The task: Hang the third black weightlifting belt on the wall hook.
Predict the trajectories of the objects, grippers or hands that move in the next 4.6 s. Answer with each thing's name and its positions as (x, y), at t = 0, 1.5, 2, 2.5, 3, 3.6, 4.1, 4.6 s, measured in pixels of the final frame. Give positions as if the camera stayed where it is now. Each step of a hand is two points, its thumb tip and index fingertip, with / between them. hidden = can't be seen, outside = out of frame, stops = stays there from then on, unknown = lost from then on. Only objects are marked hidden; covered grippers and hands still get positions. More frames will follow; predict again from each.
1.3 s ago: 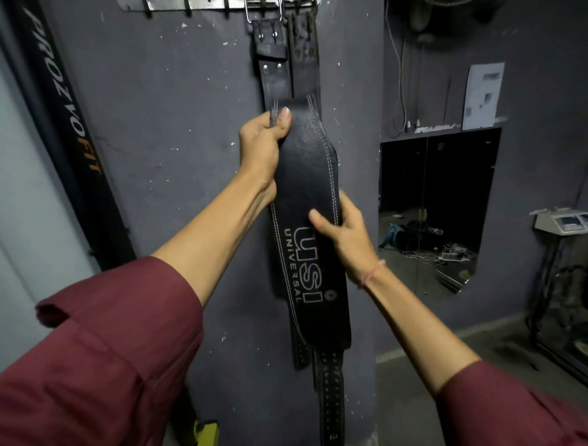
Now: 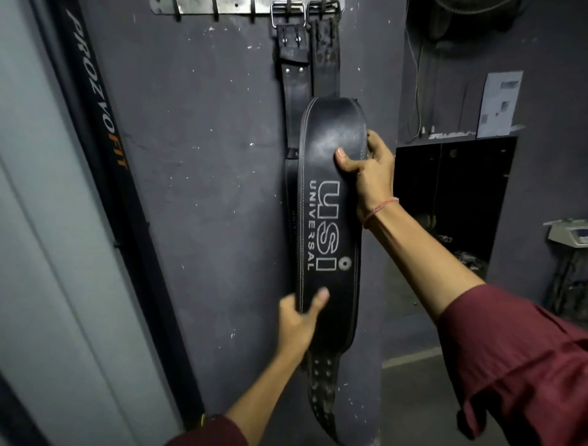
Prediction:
black leather weightlifting belt: (329, 230) (326, 311) (323, 314) (323, 306) (321, 311) (312, 304) (307, 310) (284, 320)
left hand: (329, 291)/(317, 300) (301, 179)/(311, 179) (311, 199)/(318, 188) (304, 199)/(310, 188) (300, 201)/(301, 186) (305, 225)/(309, 238) (273, 212)/(280, 216) (251, 164)/(266, 176)
right hand: (334, 159)/(344, 142) (324, 259)/(324, 244) (326, 214)/(323, 211) (319, 228)/(316, 220) (315, 206)/(315, 194) (318, 180)/(314, 185) (305, 204)/(301, 198) (268, 258)/(287, 234)

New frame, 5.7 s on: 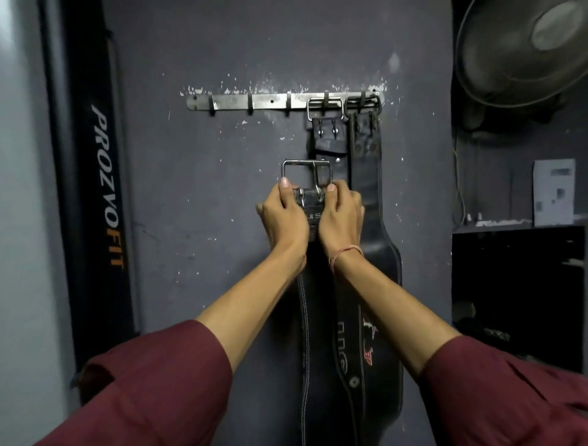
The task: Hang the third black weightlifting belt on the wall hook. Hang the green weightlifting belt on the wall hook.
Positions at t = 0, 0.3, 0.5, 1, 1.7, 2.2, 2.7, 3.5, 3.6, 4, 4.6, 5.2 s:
black leather weightlifting belt: (320, 322) (317, 261) (310, 235) (299, 217) (300, 248) (311, 341) stops
left hand: (281, 178)/(300, 191) (280, 143)/(295, 161) (274, 117)/(285, 139) (268, 99)/(275, 116) (269, 151)/(276, 159) (257, 293)/(263, 292) outside outside outside outside outside outside
right hand: (333, 187)/(323, 192) (330, 144)/(320, 155) (322, 120)/(313, 134) (316, 102)/(307, 113) (299, 146)/(302, 138) (280, 297)/(285, 278) outside outside outside outside outside outside

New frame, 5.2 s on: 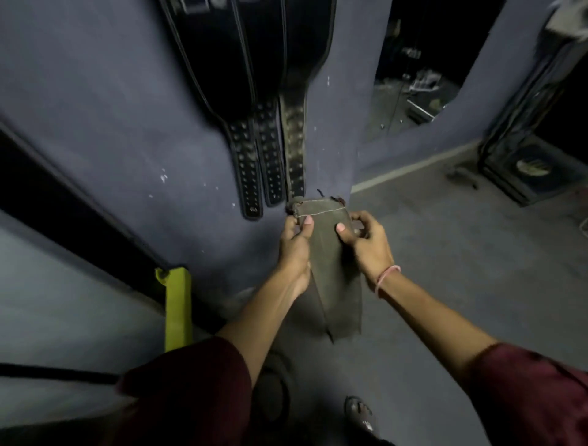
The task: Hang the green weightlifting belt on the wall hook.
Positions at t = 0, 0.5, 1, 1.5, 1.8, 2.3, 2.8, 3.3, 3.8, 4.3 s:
olive green weightlifting belt: (333, 267) (301, 152) outside outside outside outside outside outside outside outside
left hand: (310, 220)/(314, 216) outside unknown
right hand: (338, 226)/(340, 223) outside unknown

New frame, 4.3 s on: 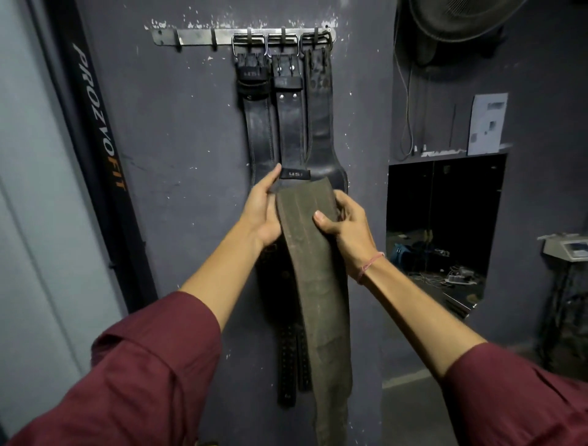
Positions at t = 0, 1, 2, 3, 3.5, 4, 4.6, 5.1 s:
olive green weightlifting belt: (322, 294) (317, 297) (299, 293) (244, 195) (238, 146) (235, 146) (234, 178) (230, 247)
left hand: (283, 165)/(306, 185) (311, 212)/(305, 203) (243, 174)/(267, 186) (198, 103)/(213, 121) (184, 28)/(198, 46) (189, 42)/(198, 54) (206, 127)/(209, 116) (210, 295)/(214, 296)
right hand: (315, 216)/(314, 203) (324, 175)/(309, 190) (306, 180)/(292, 198) (261, 104)/(254, 118) (250, 39)/(242, 45) (245, 42)/(245, 41) (230, 102)/(236, 91) (232, 288)/(232, 283)

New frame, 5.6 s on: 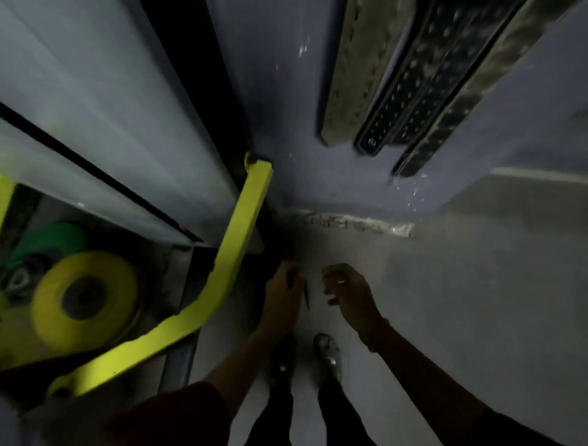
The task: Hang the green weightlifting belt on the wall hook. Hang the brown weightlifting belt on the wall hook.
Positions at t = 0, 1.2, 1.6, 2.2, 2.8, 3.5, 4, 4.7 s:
brown suede weightlifting belt: hidden (284, 301) (308, 306) (329, 286) (399, 259) hidden hidden hidden
left hand: (300, 275)/(302, 275) (274, 315)/(274, 323) (297, 299)/(297, 298) (326, 281)/(329, 275) (418, 142)/(397, 102) unknown
right hand: (330, 281)/(324, 280) (300, 306)/(305, 293) (311, 321)/(320, 306) (338, 269)/(342, 270) (462, 182)/(497, 148) unknown

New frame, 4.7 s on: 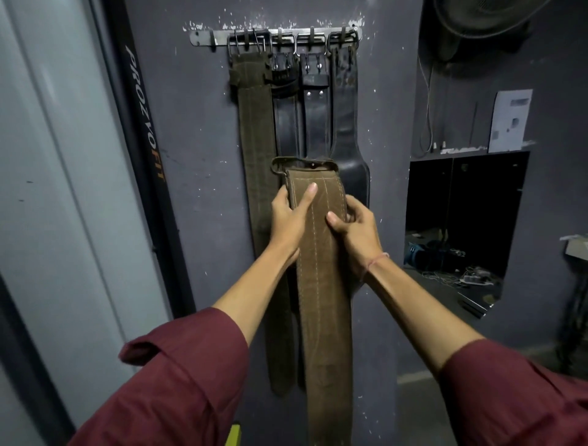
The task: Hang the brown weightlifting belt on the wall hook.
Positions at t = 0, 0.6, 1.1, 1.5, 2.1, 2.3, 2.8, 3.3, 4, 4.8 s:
brown suede weightlifting belt: (323, 299) (326, 291) (335, 285) (334, 291) (322, 287) (324, 295) (333, 298) (331, 290) (327, 266) (244, 153)
left hand: (312, 188)/(311, 187) (324, 248)/(317, 265) (328, 311)/(324, 306) (314, 175)/(326, 182) (295, 181)/(301, 184) (305, 187)/(307, 187) (310, 215)/(326, 225) (297, 186)/(302, 191) (289, 172)/(299, 181) (192, 46)/(209, 66)
right hand: (328, 214)/(325, 202) (340, 183)/(337, 173) (352, 177)/(349, 168) (340, 189)/(339, 182) (317, 288)/(321, 271) (317, 189)/(316, 186) (327, 208)/(333, 194) (323, 237)/(328, 201) (342, 170)/(329, 182) (252, 37)/(246, 59)

